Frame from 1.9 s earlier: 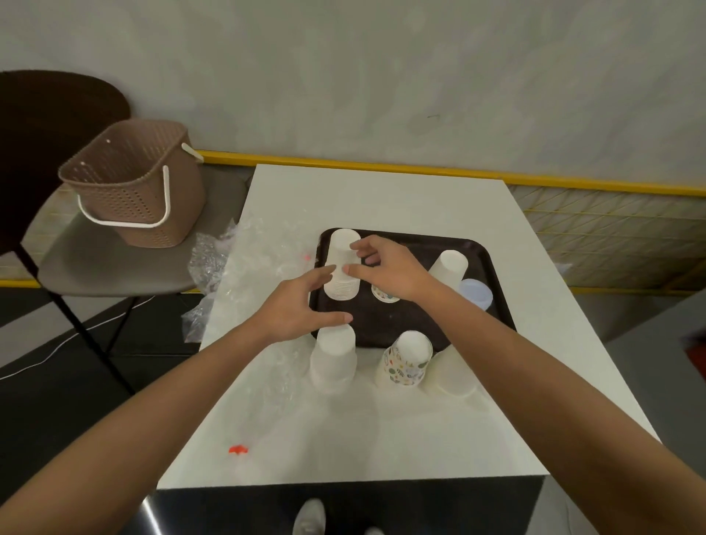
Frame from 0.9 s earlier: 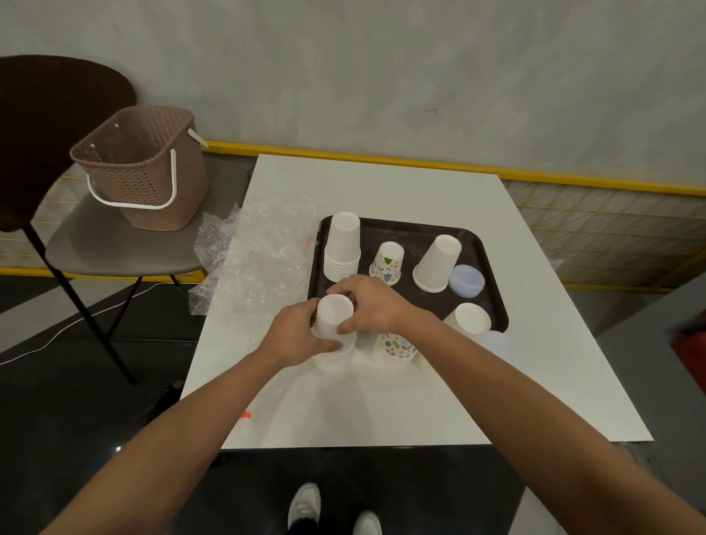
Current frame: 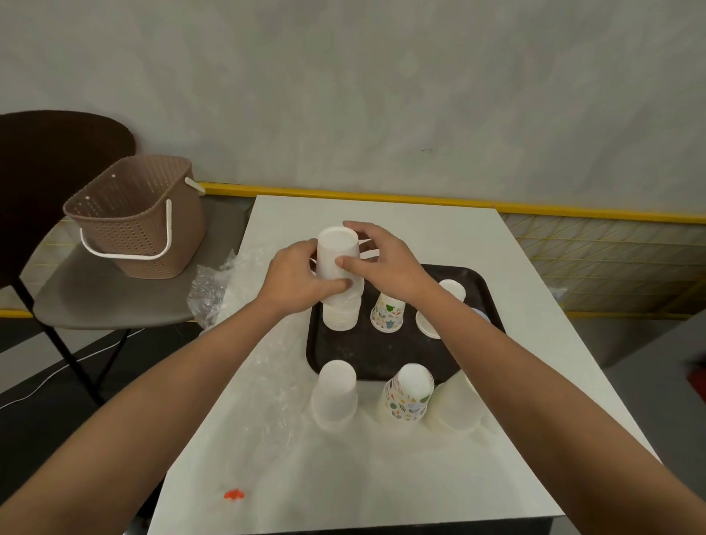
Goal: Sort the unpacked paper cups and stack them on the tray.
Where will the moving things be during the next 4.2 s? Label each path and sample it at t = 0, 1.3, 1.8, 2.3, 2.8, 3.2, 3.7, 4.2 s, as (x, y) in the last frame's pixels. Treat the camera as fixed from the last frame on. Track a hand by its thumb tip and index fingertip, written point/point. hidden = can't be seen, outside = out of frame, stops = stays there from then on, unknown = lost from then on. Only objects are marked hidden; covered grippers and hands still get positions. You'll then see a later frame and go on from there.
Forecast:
stack of white paper cups: (340, 264) (343, 282) (344, 286) (344, 286) (344, 286) (344, 286) hidden hidden
stack of white paper cups: (334, 392) (334, 392) (334, 392) (337, 390) (338, 391) (337, 362) (341, 273) (344, 250)
left hand: (352, 279)/(332, 246) (343, 297)/(325, 255) (346, 392)/(332, 325) (345, 419)/(335, 362) (349, 414)/(338, 367) (346, 381)/(338, 345) (353, 286)/(336, 251) (357, 258)/(342, 233)
right hand: (338, 257)/(344, 220) (349, 263)/(358, 241) (339, 332)/(338, 309) (342, 412)/(330, 369) (339, 407)/(329, 373) (335, 372)/(327, 330) (333, 269)/(341, 233) (343, 236)/(351, 216)

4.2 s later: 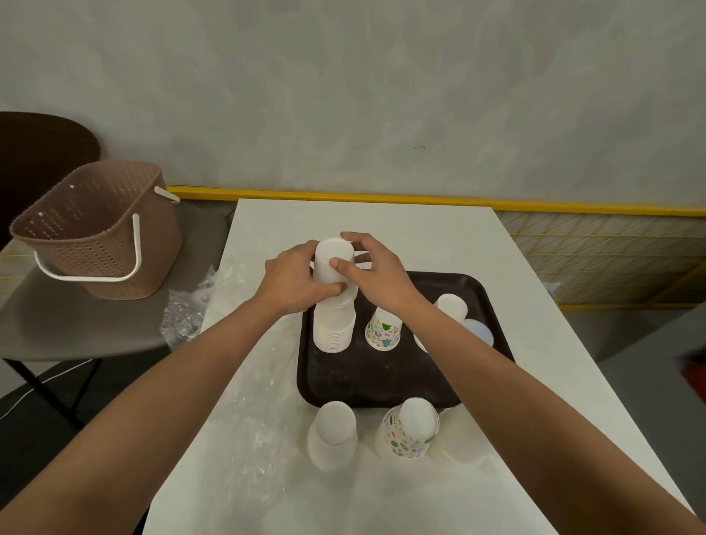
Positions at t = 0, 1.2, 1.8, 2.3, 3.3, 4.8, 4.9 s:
stack of white paper cups: (335, 271) (335, 307) (335, 307) (335, 307) hidden hidden hidden
stack of white paper cups: (333, 432) (333, 432) (334, 420) (334, 424) (338, 278) (335, 307) (335, 307)
left hand: (350, 282)/(332, 251) (338, 376)/(307, 309) (349, 473)/(329, 404) (348, 460)/(331, 407) (351, 291)/(332, 260) (333, 330)/(305, 297) (334, 348)/(308, 309)
right hand: (333, 258)/(342, 232) (343, 333)/(349, 307) (326, 455)/(325, 410) (326, 450)/(323, 403) (323, 259)/(335, 231) (341, 303)/(357, 273) (340, 318)/(351, 291)

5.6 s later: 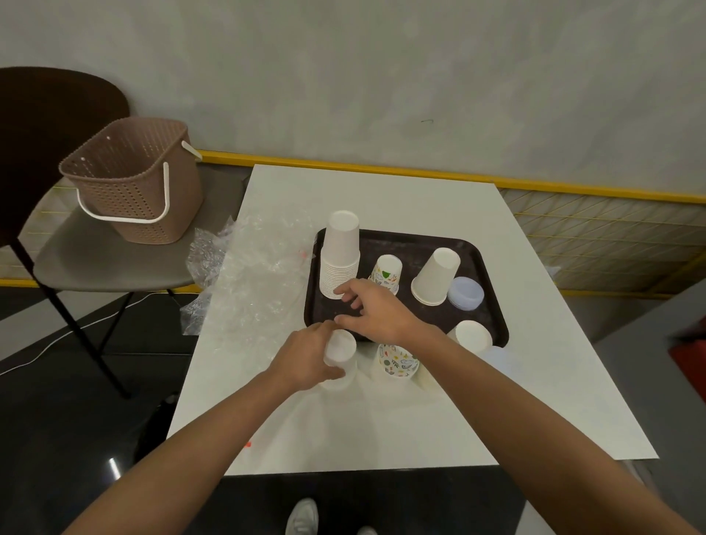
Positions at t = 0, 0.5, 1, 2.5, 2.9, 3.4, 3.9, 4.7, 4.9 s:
stack of white paper cups: (339, 356) (334, 324) (330, 198) (342, 234) stops
stack of patterned paper cups: (398, 359) (398, 359) (398, 359) (398, 359) (398, 359) (402, 345) (403, 346) (410, 296) (412, 273)
left hand: (349, 372)/(341, 325) (341, 324)/(326, 290) (337, 191)/(311, 162) (362, 253)/(333, 213) (398, 343)/(376, 286) (422, 374)/(400, 324) (420, 366)/(402, 327) (422, 304)/(408, 276) (428, 279)/(410, 247)
right hand: (334, 318)/(333, 289) (348, 287)/(349, 274) (373, 219)/(376, 211) (375, 233)/(379, 216) (394, 296)/(394, 277) (409, 352)/(398, 318) (406, 352)/(396, 323) (404, 287)/(402, 259) (407, 263)/(406, 228)

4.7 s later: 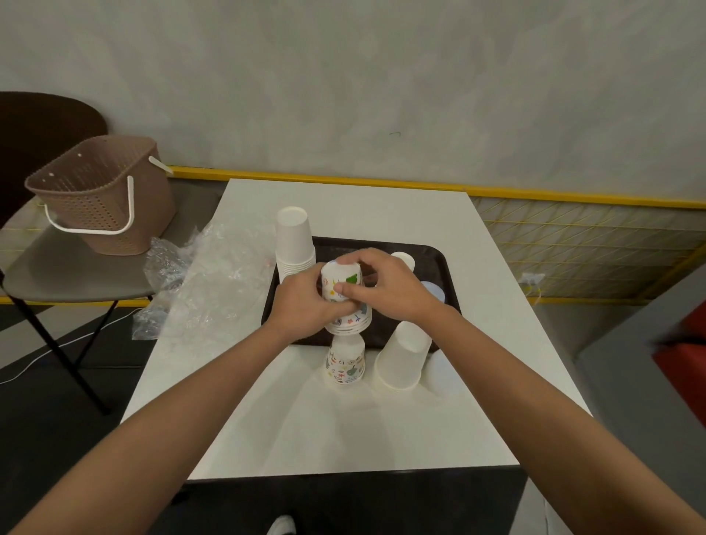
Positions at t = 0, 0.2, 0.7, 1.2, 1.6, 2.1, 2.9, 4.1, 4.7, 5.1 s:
stack of patterned paper cups: (345, 296) (348, 273) (350, 239) (351, 251) (349, 269) (348, 270) (347, 275) (347, 275) (347, 275) hidden
stack of patterned paper cups: (345, 359) (345, 359) (345, 359) (345, 359) (345, 359) (345, 359) (347, 354) (348, 296) (359, 233) (355, 243)
left hand: (357, 303)/(344, 276) (362, 278)/(347, 248) (363, 247)/(344, 218) (361, 257)/(343, 237) (358, 276)/(338, 258) (346, 280)/(332, 245) (354, 373)/(346, 322) (355, 308)/(348, 279) (370, 243)/(351, 217) (363, 256)/(344, 233)
right hand: (335, 285)/(336, 259) (338, 262)/(341, 229) (342, 234)/(348, 204) (348, 247)/(350, 229) (352, 268)/(348, 253) (356, 270)/(354, 246) (341, 328)/(339, 312) (339, 289)/(334, 266) (353, 237)/(347, 209) (349, 254)/(343, 226)

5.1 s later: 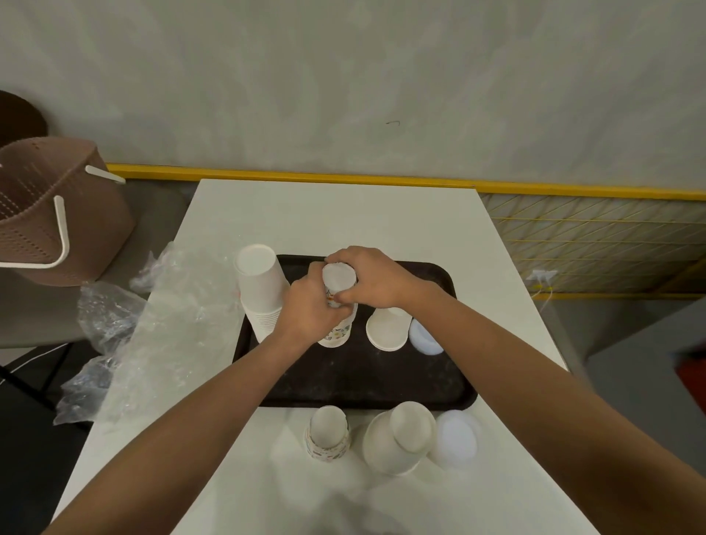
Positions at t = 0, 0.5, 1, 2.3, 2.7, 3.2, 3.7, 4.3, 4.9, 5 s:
stack of patterned paper cups: (340, 289) (335, 305) (335, 307) (327, 332) (327, 332) (327, 332) (327, 332) hidden hidden hidden
stack of patterned paper cups: (328, 432) (328, 432) (328, 432) (330, 437) (329, 432) (322, 367) (337, 268) (337, 297) stops
left hand: (351, 300)/(327, 269) (348, 312)/(328, 281) (343, 312)/(318, 272) (344, 470)/(328, 402) (344, 460)/(327, 409) (331, 387)/(317, 342) (354, 279)/(327, 238) (350, 306)/(328, 274) (346, 305)/(319, 260) (351, 307)/(324, 262)
right hand: (333, 301)/(326, 261) (334, 310)/(326, 282) (336, 308)/(331, 276) (323, 424)/(322, 407) (333, 457)/(316, 412) (317, 384)/(303, 342) (331, 281)/(323, 234) (328, 300)/(323, 271) (340, 280)/(342, 252) (348, 274)/(352, 249)

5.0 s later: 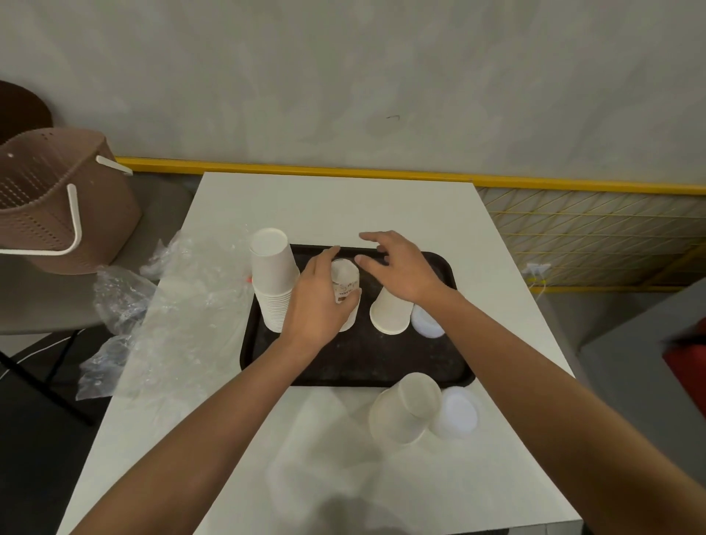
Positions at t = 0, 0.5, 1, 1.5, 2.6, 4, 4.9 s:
stack of large white paper cups: (405, 409) (405, 409) (406, 396) (405, 400) (411, 260) (398, 285) (398, 289)
left hand: (358, 287)/(333, 244) (402, 388)/(377, 322) (431, 441)/(405, 381) (431, 429)/(401, 375) (440, 272)/(403, 231) (412, 288)/(387, 260) (417, 285)/(396, 237)
right hand: (356, 255)/(358, 233) (390, 309)/(390, 296) (413, 433)/(400, 373) (416, 429)/(407, 377) (418, 262)/(426, 206) (396, 270)/(402, 242) (408, 263)/(410, 244)

